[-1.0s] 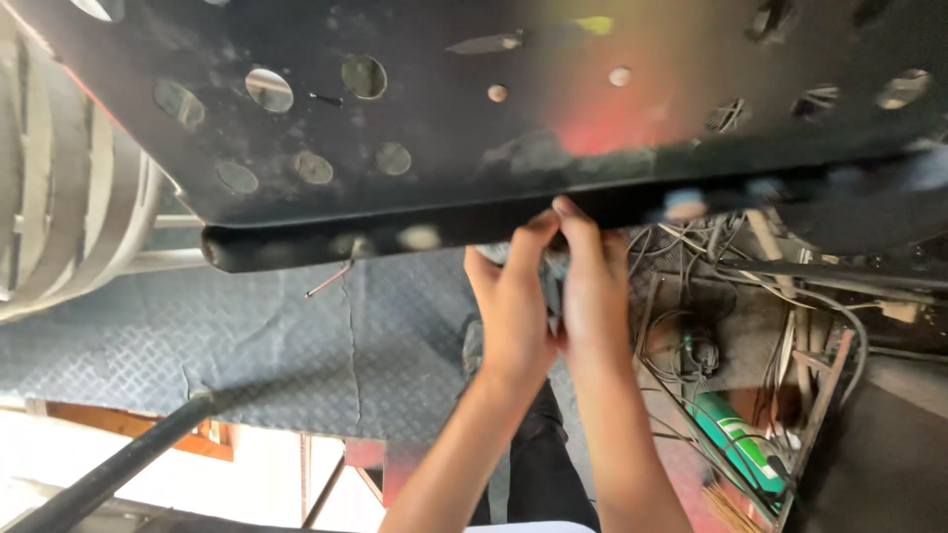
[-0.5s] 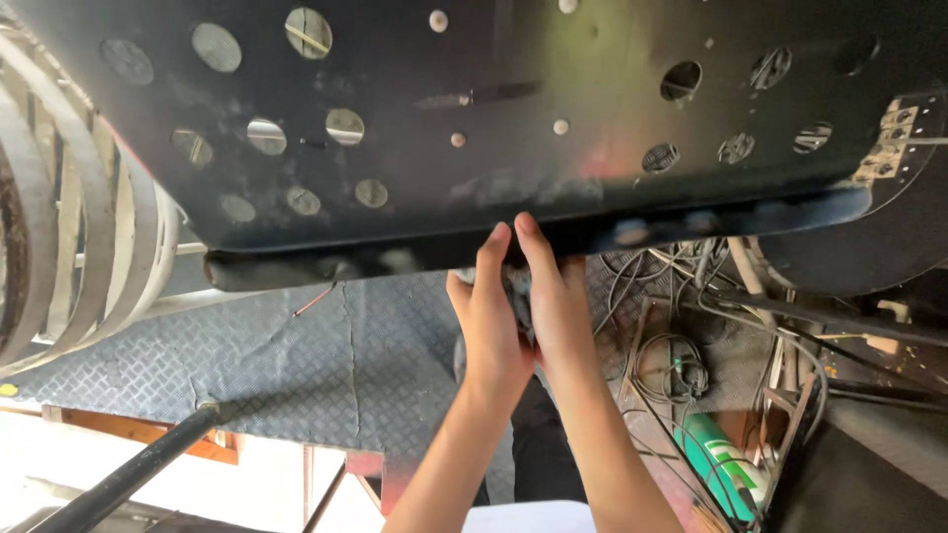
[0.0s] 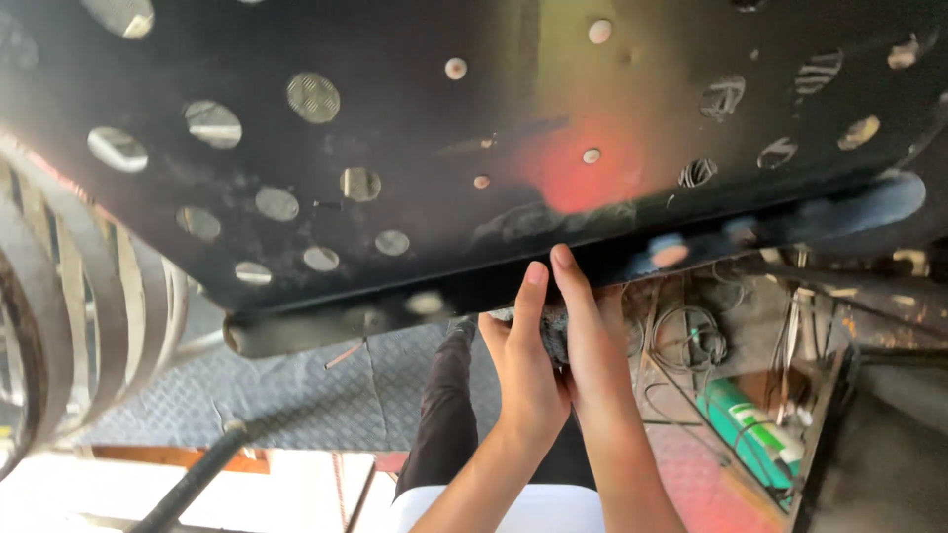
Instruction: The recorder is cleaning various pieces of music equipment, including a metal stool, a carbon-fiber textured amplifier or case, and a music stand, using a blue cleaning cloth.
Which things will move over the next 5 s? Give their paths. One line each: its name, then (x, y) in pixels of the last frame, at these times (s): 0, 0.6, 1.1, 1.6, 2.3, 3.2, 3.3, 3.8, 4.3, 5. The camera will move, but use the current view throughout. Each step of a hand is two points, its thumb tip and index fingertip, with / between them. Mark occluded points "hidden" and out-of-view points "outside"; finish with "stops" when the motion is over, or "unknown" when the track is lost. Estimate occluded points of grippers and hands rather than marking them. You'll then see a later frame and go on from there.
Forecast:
blue cleaning cloth: (551, 329) outside outside outside outside outside outside outside outside outside
left hand: (532, 274)/(523, 270) outside/(741, 527) outside outside outside outside outside outside outside outside
right hand: (565, 254)/(572, 233) outside outside outside outside outside outside outside outside outside

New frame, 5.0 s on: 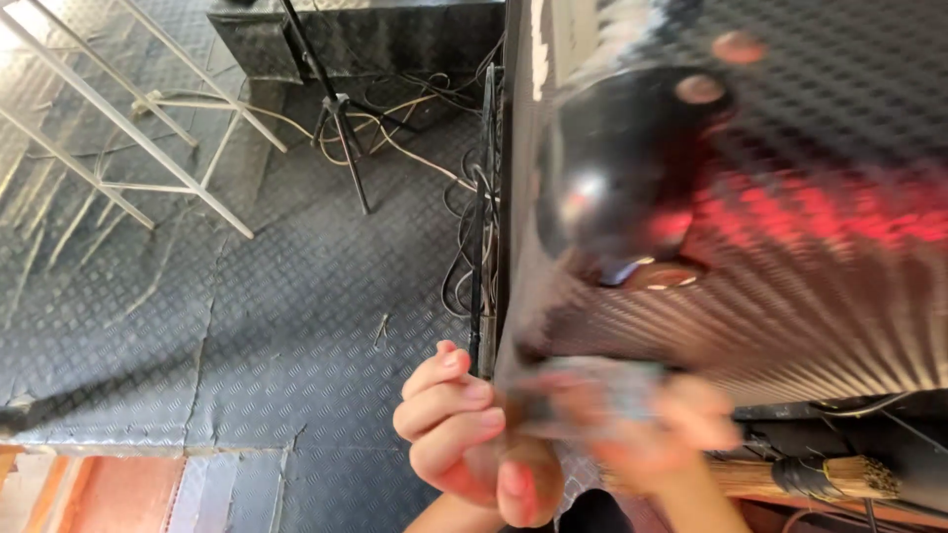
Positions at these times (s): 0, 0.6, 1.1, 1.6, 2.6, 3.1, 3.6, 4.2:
blue cleaning cloth: (592, 397) (922, 371) (884, 377) (600, 346) (564, 397) (700, 394) (821, 418) (533, 390)
left hand: (511, 470)/(485, 413) (709, 487)/(690, 452) (789, 453)/(770, 445) (614, 495)/(603, 482) (520, 463)/(511, 439) (622, 478)/(609, 456) (668, 455)/(650, 442) (519, 490)/(512, 463)
right hand: (543, 425)/(580, 398) (896, 380)/(931, 388) (801, 408)/(831, 395) (578, 388)/(576, 363) (561, 416)/(562, 411) (603, 397)/(611, 389) (784, 410)/(854, 431) (525, 425)/(515, 406)

